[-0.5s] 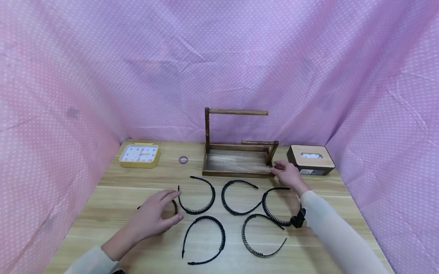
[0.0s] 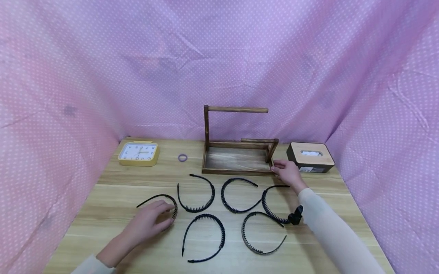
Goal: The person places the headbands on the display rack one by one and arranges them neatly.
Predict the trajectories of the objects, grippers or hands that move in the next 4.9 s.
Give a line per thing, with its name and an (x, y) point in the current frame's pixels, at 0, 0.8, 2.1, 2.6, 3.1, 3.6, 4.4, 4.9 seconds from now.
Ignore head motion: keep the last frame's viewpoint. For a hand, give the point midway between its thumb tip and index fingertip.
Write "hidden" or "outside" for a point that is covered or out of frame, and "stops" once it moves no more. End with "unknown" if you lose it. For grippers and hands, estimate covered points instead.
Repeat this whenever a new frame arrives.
black toothed headband with pink beads: (174, 210) (174, 212) (174, 189) (206, 166) (221, 142) (245, 141) (267, 145) (270, 146)
left hand: (171, 216) (158, 233) (161, 215) (188, 188) (217, 159) (242, 152) (266, 155) (270, 156)

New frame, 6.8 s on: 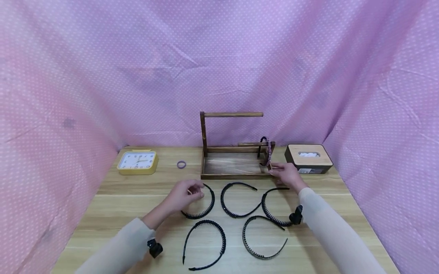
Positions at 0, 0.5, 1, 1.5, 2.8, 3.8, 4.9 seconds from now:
black toothed headband: (209, 207) (209, 207) (210, 206) (210, 206) (205, 186) (227, 154) (253, 149)
left hand: (202, 193) (190, 211) (188, 217) (189, 219) (191, 209) (220, 168) (253, 154)

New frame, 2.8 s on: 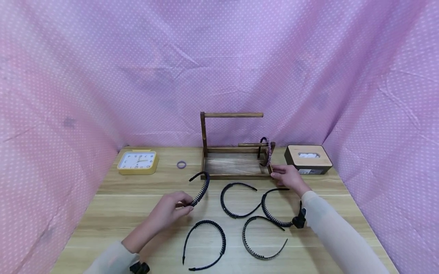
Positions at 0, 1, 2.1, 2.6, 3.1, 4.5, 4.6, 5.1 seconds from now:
black toothed headband: (205, 186) (227, 154) (253, 149) (259, 151) stops
left hand: (191, 209) (220, 168) (253, 155) (259, 156) (259, 155) (204, 200) (200, 205) (198, 223)

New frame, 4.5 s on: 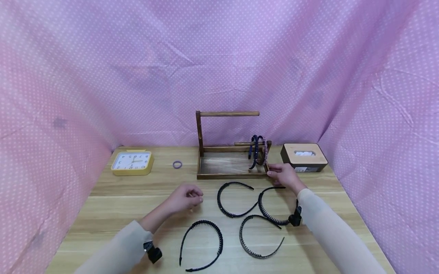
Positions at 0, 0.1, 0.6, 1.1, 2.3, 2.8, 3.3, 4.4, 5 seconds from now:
black toothed headband: (210, 223) (210, 223) (210, 223) (209, 223) (194, 199) (198, 189) (208, 171) (236, 148) (246, 147)
left hand: (200, 200) (197, 205) (194, 224) (197, 228) (178, 207) (183, 202) (199, 186) (237, 156) (248, 154)

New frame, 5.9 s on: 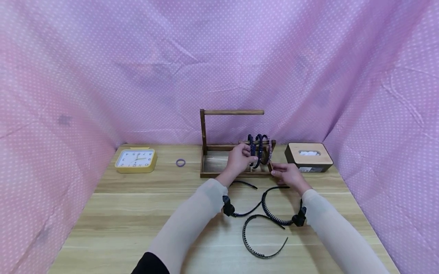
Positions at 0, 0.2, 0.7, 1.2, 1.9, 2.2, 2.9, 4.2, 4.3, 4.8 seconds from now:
black toothed headband: (267, 212) (267, 212) (267, 212) (267, 212) (267, 212) (267, 212) (267, 212) (270, 202) (272, 199) (282, 183)
left hand: (253, 154) (252, 155) (212, 157) (197, 166) (199, 169) stops
right hand: (271, 169) (271, 169) (271, 169) (271, 169) (271, 169) (275, 171) (288, 220) (290, 219) (291, 216) (297, 202)

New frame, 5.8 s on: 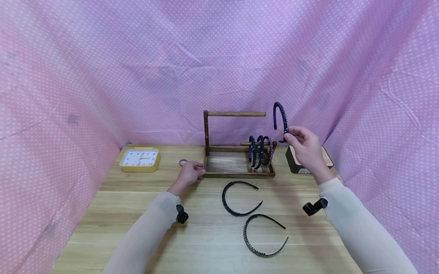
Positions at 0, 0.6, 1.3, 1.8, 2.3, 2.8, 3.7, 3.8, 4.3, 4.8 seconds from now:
black toothed headband: (283, 118) (256, 112) (221, 119) (214, 122) stops
right hand: (286, 132) (258, 126) (222, 127) (214, 129) (212, 130) (213, 131) (260, 185) (264, 196) (264, 240) (257, 253)

